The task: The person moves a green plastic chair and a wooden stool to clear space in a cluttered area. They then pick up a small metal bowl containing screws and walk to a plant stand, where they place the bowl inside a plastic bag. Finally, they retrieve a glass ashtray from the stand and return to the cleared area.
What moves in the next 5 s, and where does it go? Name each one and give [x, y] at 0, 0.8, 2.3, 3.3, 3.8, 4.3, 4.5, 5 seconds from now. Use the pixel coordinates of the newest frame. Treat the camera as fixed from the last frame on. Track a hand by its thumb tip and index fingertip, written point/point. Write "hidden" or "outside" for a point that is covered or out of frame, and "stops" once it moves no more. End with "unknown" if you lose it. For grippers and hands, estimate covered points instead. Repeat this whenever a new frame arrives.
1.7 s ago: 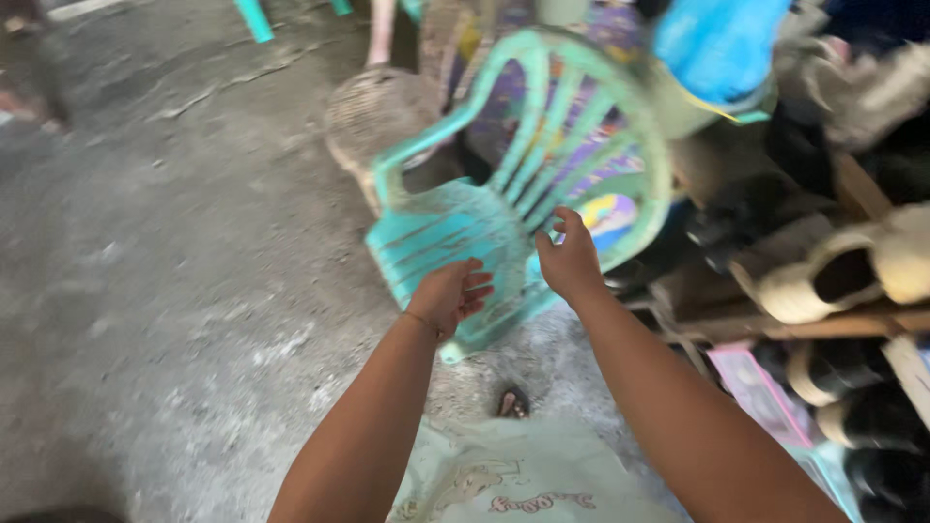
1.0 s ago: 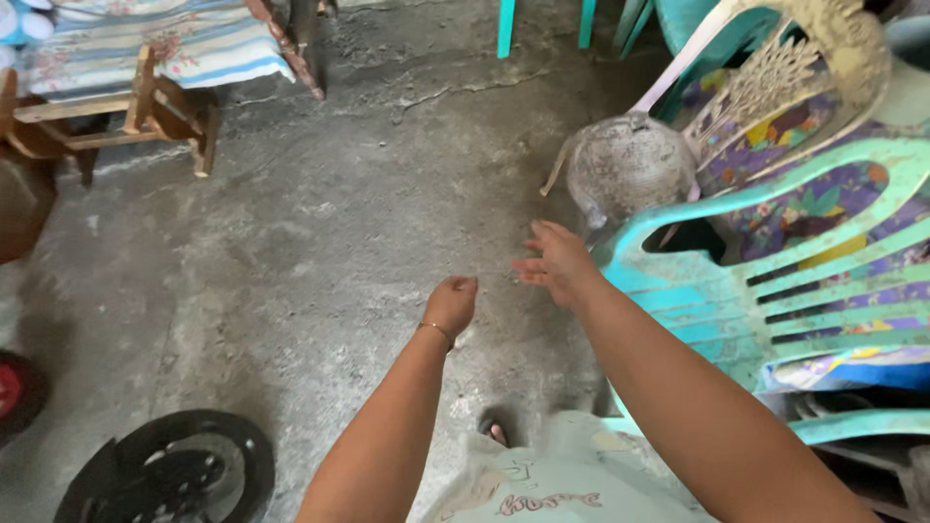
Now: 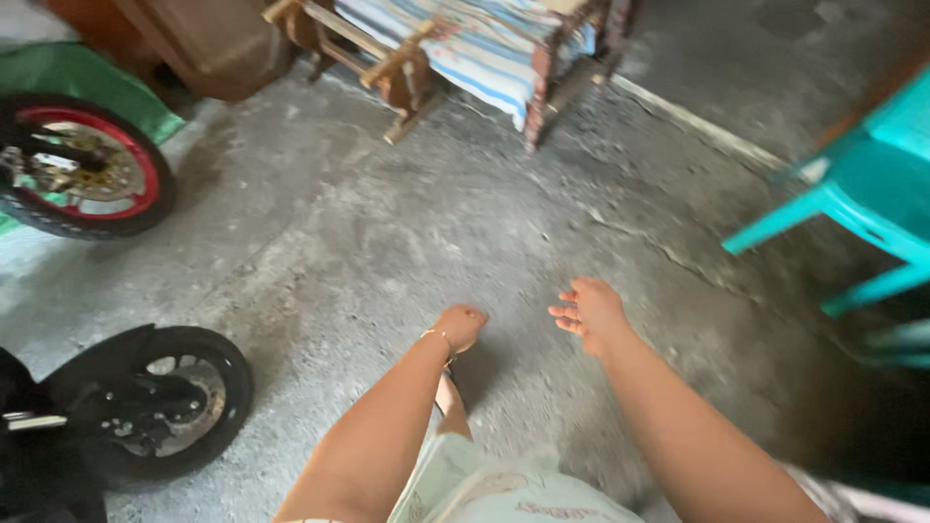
wooden trestle table base: [357, 52] [357, 52] [357, 52] [307, 77] [284, 106] [283, 99] [262, 109] [264, 116]
left hand: [483, 320]/[478, 328] [400, 162]/[402, 168] [383, 97]/[375, 120] [335, 154]/[331, 168] [319, 182]/[315, 195] [308, 112]/[289, 117] [261, 87]/[240, 77] [268, 130]/[259, 129]
right hand: [575, 284]/[573, 279] [451, 114]/[455, 120] [378, 50]/[388, 45] [319, 92]/[324, 92] [299, 121]/[305, 120] [304, 90]/[303, 85] [292, 82]/[282, 78] [266, 92]/[260, 105]

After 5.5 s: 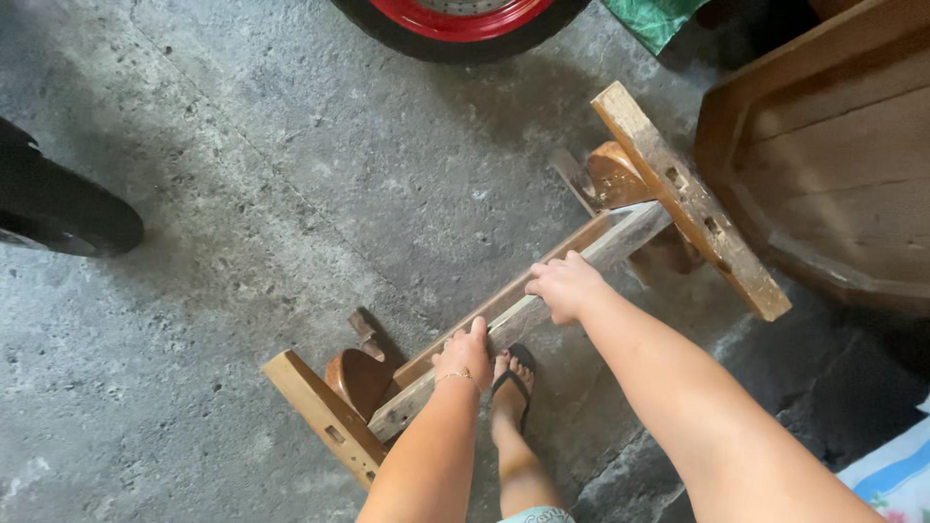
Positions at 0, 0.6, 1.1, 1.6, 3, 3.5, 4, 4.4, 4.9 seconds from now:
octagonal wooden tabletop: [828, 160] [828, 160] [828, 160] [828, 160] outside outside [663, 118] [599, 156] [451, 184]
left hand: [501, 358]/[481, 331] [509, 360]/[493, 330] [520, 359]/[483, 313] [730, 373]/[691, 321] unknown
right hand: [557, 307]/[534, 295] [576, 299]/[547, 286] [625, 302]/[614, 251] [881, 355]/outside outside outside outside/[899, 323] [883, 301]/[834, 302] [827, 275]/[792, 279]

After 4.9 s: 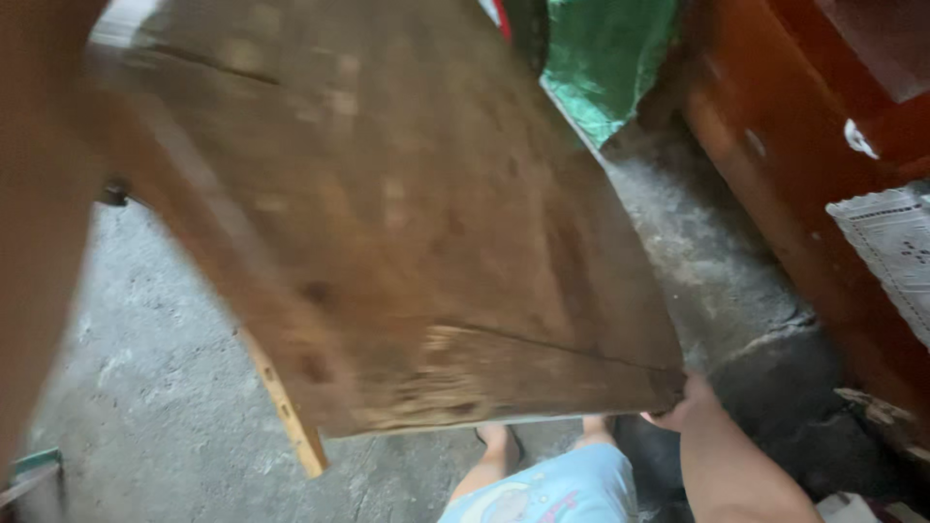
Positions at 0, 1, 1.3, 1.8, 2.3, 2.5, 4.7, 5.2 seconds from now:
octagonal wooden tabletop: [414, 218] [448, 238] [433, 255] [481, 271] [506, 243] [506, 239] [519, 251] [524, 249]
left hand: [398, 37]/[395, 61] [153, 78]/[185, 96] [141, 302]/[172, 310] [220, 380]/[245, 371] [277, 366]/[290, 371] [280, 364]/[295, 370] [267, 378]/[275, 407] [274, 379]/[282, 406]
right hand: [676, 363]/[652, 360] [755, 338]/[731, 343] [796, 253]/[786, 269] [826, 245]/[832, 245] [804, 254]/[829, 250] [808, 257]/[838, 251] unknown

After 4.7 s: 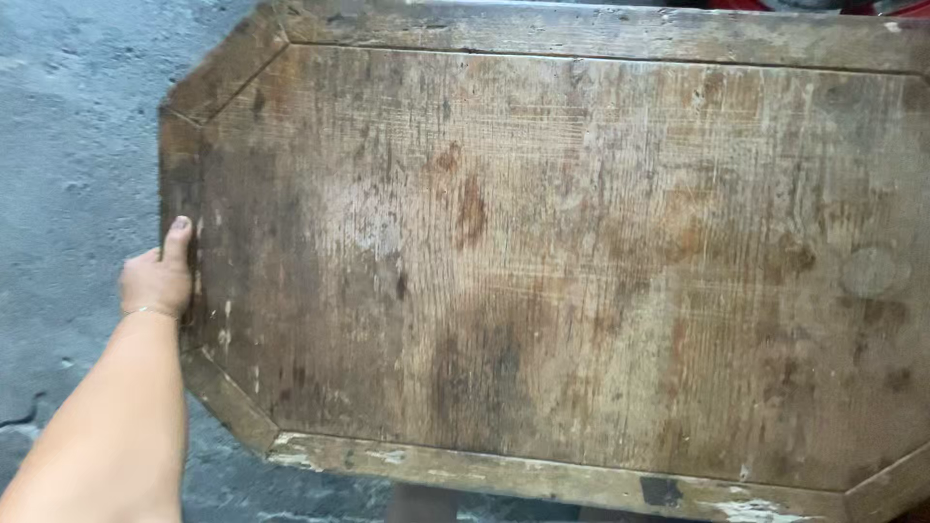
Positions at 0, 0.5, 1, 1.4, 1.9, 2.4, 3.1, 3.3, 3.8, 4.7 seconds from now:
octagonal wooden tabletop: [567, 254] [576, 258] [586, 267] [601, 261] [582, 266] [582, 266] [582, 266] [582, 266] [582, 266] [599, 268]
left hand: [189, 221]/[179, 255] [197, 227]/[190, 259] [199, 226]/[187, 254] [290, 255]/[194, 245] [591, 294]/[517, 163] [589, 288]/[540, 177] [316, 465]/[303, 436] [356, 490]/[334, 456] outside [270, 492]/[264, 424]

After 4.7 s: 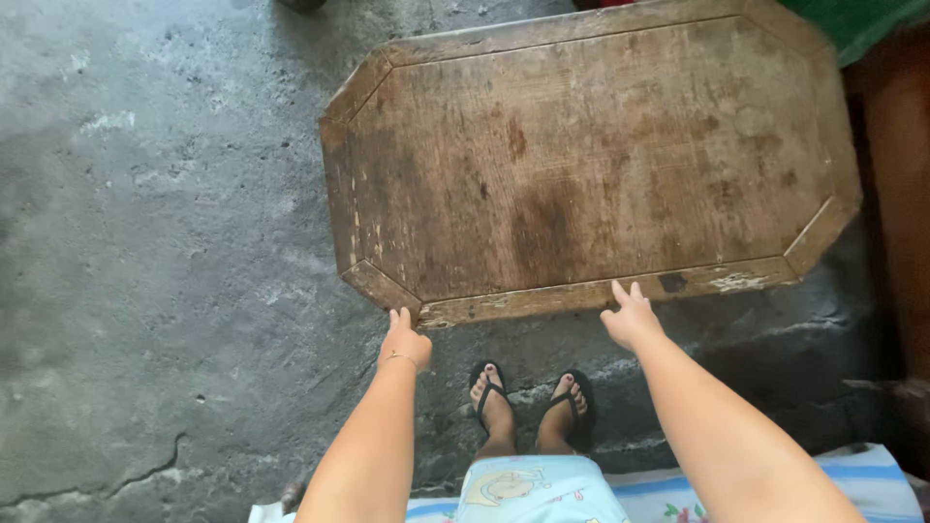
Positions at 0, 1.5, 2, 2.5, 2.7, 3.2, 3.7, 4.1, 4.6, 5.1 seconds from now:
octagonal wooden tabletop: [589, 160] [576, 168] [575, 167] [584, 164] [578, 173] [576, 176] [558, 182] [557, 182] [557, 184] [555, 148]
left hand: [418, 340]/[401, 305] [714, 300]/[718, 229] [711, 284]/[698, 228] [450, 258]/[415, 247] [371, 253]/[340, 254] [343, 212]/[320, 215] [344, 198]/[341, 205] [348, 201]/[340, 204] [330, 198]/[311, 216] [429, 224]/[407, 198]
right hand: [605, 316]/[619, 281] [810, 248]/[782, 261] [804, 245]/[779, 258] [714, 271]/[694, 302] [658, 271]/[652, 300] [520, 293]/[522, 334] [552, 306]/[540, 322] [572, 309]/[554, 319] [602, 300]/[609, 327] [829, 330]/[821, 329]

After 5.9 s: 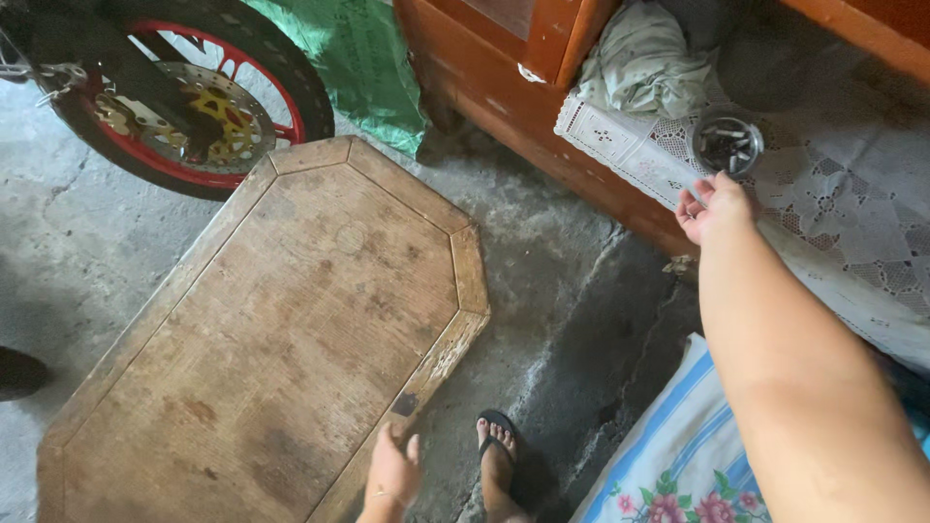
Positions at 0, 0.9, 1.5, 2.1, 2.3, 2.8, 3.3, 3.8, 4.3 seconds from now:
small round metal ashtray bowl: [727, 144] [346, 372] outside outside outside outside outside outside outside
left hand: [415, 437]/[389, 421] outside outside outside outside outside outside outside outside
right hand: [719, 173]/[707, 180] [410, 361]/[415, 365] outside outside outside outside outside outside outside

